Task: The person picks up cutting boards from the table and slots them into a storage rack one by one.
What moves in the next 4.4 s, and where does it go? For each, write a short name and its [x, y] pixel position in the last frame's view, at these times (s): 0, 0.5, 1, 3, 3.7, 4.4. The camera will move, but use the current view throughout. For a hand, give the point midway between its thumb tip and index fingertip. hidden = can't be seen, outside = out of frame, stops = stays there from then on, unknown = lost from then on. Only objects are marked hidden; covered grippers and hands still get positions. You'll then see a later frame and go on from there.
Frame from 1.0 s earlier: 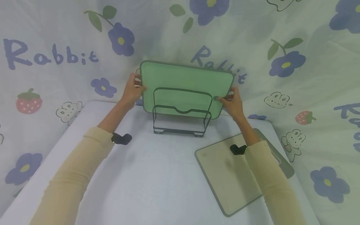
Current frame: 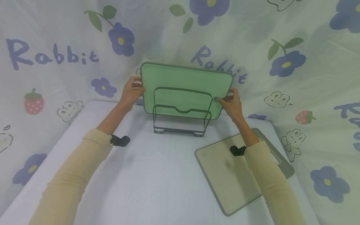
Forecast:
left hand: [136, 83] [131, 88] [127, 109] unknown
right hand: [218, 94] [221, 96] [233, 114] [266, 143] [267, 144] [274, 147]

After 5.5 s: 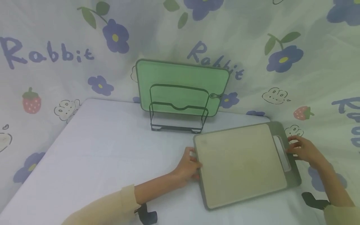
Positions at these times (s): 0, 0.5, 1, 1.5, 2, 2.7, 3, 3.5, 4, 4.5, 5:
beige cutting board with gray handle: [246, 164] [235, 155] [222, 145] [213, 135] [207, 121] [197, 94] [194, 84] [190, 73] [189, 67] [188, 68] [187, 78]
left hand: [194, 158] [180, 146] [163, 133] [149, 121] [138, 106] [124, 81] [121, 70] [119, 59] [117, 51] [119, 52] [123, 64]
right hand: [284, 146] [277, 143] [268, 139] [262, 134] [257, 122] [250, 99] [247, 90] [243, 80] [242, 76] [238, 76] [233, 84]

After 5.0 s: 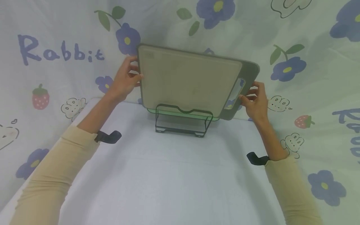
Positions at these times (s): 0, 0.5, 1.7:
beige cutting board with gray handle: [195, 83] [192, 91] hidden
left hand: [135, 66] [136, 75] unknown
right hand: [240, 90] [235, 97] unknown

